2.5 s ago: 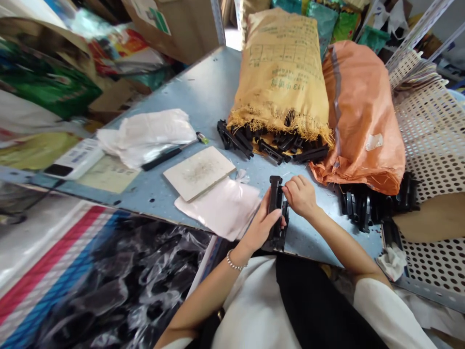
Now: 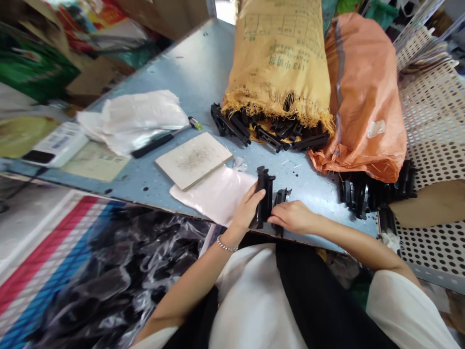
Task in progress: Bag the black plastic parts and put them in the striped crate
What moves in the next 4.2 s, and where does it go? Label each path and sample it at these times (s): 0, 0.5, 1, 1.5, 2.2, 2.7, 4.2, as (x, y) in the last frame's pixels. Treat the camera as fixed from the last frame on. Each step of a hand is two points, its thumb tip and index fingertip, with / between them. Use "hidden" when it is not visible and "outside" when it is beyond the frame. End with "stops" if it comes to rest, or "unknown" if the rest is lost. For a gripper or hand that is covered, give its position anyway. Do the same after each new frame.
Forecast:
black plastic part: (280, 207) (288, 214) stops
black plastic part: (262, 196) (271, 204) (276, 215) stops
black plastic part: hidden (302, 140) (276, 186) (272, 189) (262, 185) (270, 205) (272, 206)
black plastic part: hidden hidden hidden hidden hidden (271, 138) (253, 187)
left hand: (266, 192)/(268, 182) (270, 197)/(265, 183) (280, 195)/(273, 172) unknown
right hand: (268, 216)/(274, 215) (302, 146)/(302, 139) (285, 180)/(289, 176) (286, 172)/(286, 193) (266, 213)/(275, 213) (279, 147)/(281, 144) (269, 190)/(274, 196)

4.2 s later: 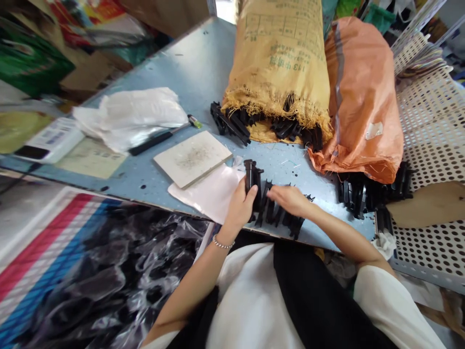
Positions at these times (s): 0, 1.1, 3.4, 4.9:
black plastic part: (297, 222) (297, 222) (311, 202) (300, 202)
black plastic part: (271, 206) hidden (274, 189) (274, 189)
black plastic part: (252, 186) hidden (269, 186) (269, 186)
black plastic part: hidden (272, 186) hidden (250, 205)
left hand: (256, 187)/(254, 178) (278, 181)/(279, 179) unknown
right hand: (268, 190)/(273, 196) (279, 210)/(280, 195) (311, 197)/(312, 190) (263, 218)/(260, 221)

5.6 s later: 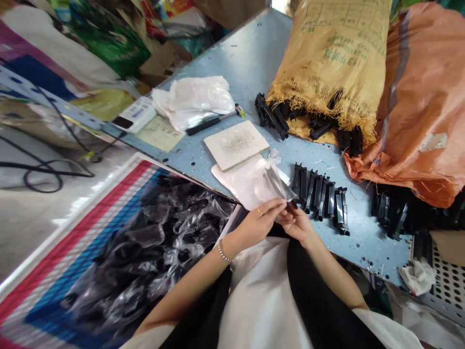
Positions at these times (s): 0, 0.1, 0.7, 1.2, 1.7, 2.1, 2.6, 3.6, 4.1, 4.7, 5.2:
black plastic part: (326, 198) (326, 198) (326, 198) (326, 198) (326, 198) (326, 198) (326, 198) (326, 198) (326, 198) (326, 198) (311, 204)
black plastic part: (313, 192) (313, 192) (313, 192) (313, 192) (313, 192) (313, 192) (315, 191) (286, 205) (270, 193) hidden hidden
black plastic part: (299, 183) (299, 183) (299, 185) (307, 189) (284, 201) (271, 190) hidden hidden hidden hidden hidden
black plastic part: (280, 188) (281, 189) (167, 190) hidden hidden hidden hidden hidden hidden hidden hidden
clear plastic bag: (272, 184) (278, 183) (163, 191) hidden hidden hidden hidden hidden hidden hidden hidden
clear plastic bag: hidden hidden hidden hidden hidden hidden hidden (260, 194) (268, 187) hidden hidden
left hand: (270, 213)/(286, 199) (274, 220)/(290, 205) (206, 193)/(206, 186) (269, 186)/(263, 189) (258, 188)/(269, 178) (280, 226)/(293, 210) (173, 221)/(172, 224) (257, 182)/(264, 182) (276, 226)/(287, 210) (200, 211)/(203, 212) (267, 190)/(260, 193)
right hand: (285, 204)/(282, 208) (282, 205)/(281, 210) (299, 196)/(307, 194) (311, 203)/(306, 200) (292, 215)/(287, 216) (280, 214)/(275, 212) (312, 203)/(321, 201) (293, 218)/(287, 219) (280, 214)/(276, 209) (324, 210)/(333, 208) (313, 219)/(309, 216)

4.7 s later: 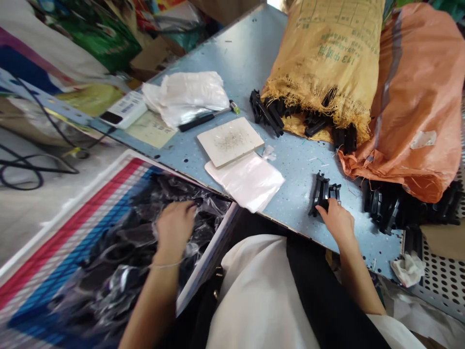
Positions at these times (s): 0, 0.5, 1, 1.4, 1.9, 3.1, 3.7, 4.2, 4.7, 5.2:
black plastic part: (335, 194) (335, 194) (335, 194) (335, 194) (334, 205) (278, 209) (274, 192) (231, 239) hidden hidden
black plastic part: (320, 194) (304, 199) (278, 198) (263, 194) hidden hidden hidden hidden hidden hidden
clear plastic bag: hidden hidden hidden hidden hidden (255, 192) (271, 187) (229, 209) hidden hidden
left hand: (194, 208)/(196, 209) (262, 187)/(255, 189) (255, 191)/(268, 181) (267, 227)/(279, 212) (201, 229)/(199, 235) (253, 185)/(262, 181) (279, 227)/(292, 213) (233, 239)/(240, 224) unknown
right hand: (319, 207)/(328, 204) (307, 215)/(303, 212) (279, 207)/(272, 209) (277, 220)/(271, 213) (332, 209)/(337, 208) (283, 220)/(281, 223) (279, 213)/(278, 206) (247, 235)/(242, 224) (273, 170)/(273, 161) (290, 150)/(279, 160)

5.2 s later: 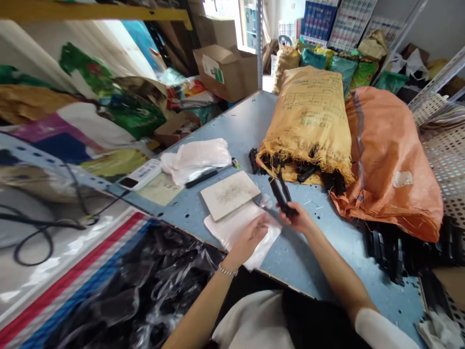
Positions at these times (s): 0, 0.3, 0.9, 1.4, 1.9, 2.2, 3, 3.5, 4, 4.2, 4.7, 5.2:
black plastic part: (282, 195) (296, 226) (304, 238) (308, 252) stops
black plastic part: hidden hidden hidden (334, 181) (304, 221) (311, 243) (309, 235) (444, 233) hidden hidden hidden hidden
black plastic part: hidden hidden hidden hidden hidden hidden hidden (328, 181) (328, 176) (315, 195) (313, 225) (312, 237)
left hand: (267, 229)/(270, 218) (303, 224)/(301, 220) (310, 224)/(310, 225) (308, 239)/(304, 228) (312, 222)/(309, 215) (321, 239)/(316, 237) (310, 227)/(309, 220) (303, 224)/(300, 213) (308, 224)/(305, 215) (307, 209)/(302, 203) (313, 220)/(311, 226) unknown
right hand: (284, 199)/(275, 208) (315, 234)/(304, 238) (309, 254)/(309, 251) (333, 185)/(337, 185) (317, 243)/(317, 222) (318, 216)/(317, 219) (329, 255)/(324, 258) (449, 223)/(460, 239) (323, 182)/(329, 180) (314, 210)/(318, 198) (317, 213)/(312, 219) (296, 243)/(299, 248)

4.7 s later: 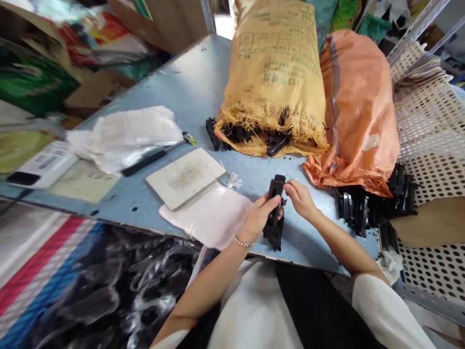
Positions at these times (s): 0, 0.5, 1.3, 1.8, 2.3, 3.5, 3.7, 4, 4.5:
black plastic part: (277, 233) (275, 226) (291, 241) (291, 241) (291, 241) (291, 241) (291, 241) (291, 241) (297, 234)
black plastic part: (274, 204) (273, 217) (272, 239) stops
black plastic part: hidden hidden (260, 194) (265, 202) hidden (268, 234) stops
black plastic part: hidden hidden hidden hidden hidden (264, 218) (259, 221) (244, 230) (257, 228)
right hand: (285, 188)/(283, 195) (266, 221)/(271, 225) (269, 232)/(269, 212) (279, 192)/(276, 203) (269, 172)/(267, 177) (283, 213)/(283, 207) (267, 208)/(269, 218) (250, 269)/(258, 256) (302, 223)/(302, 218)

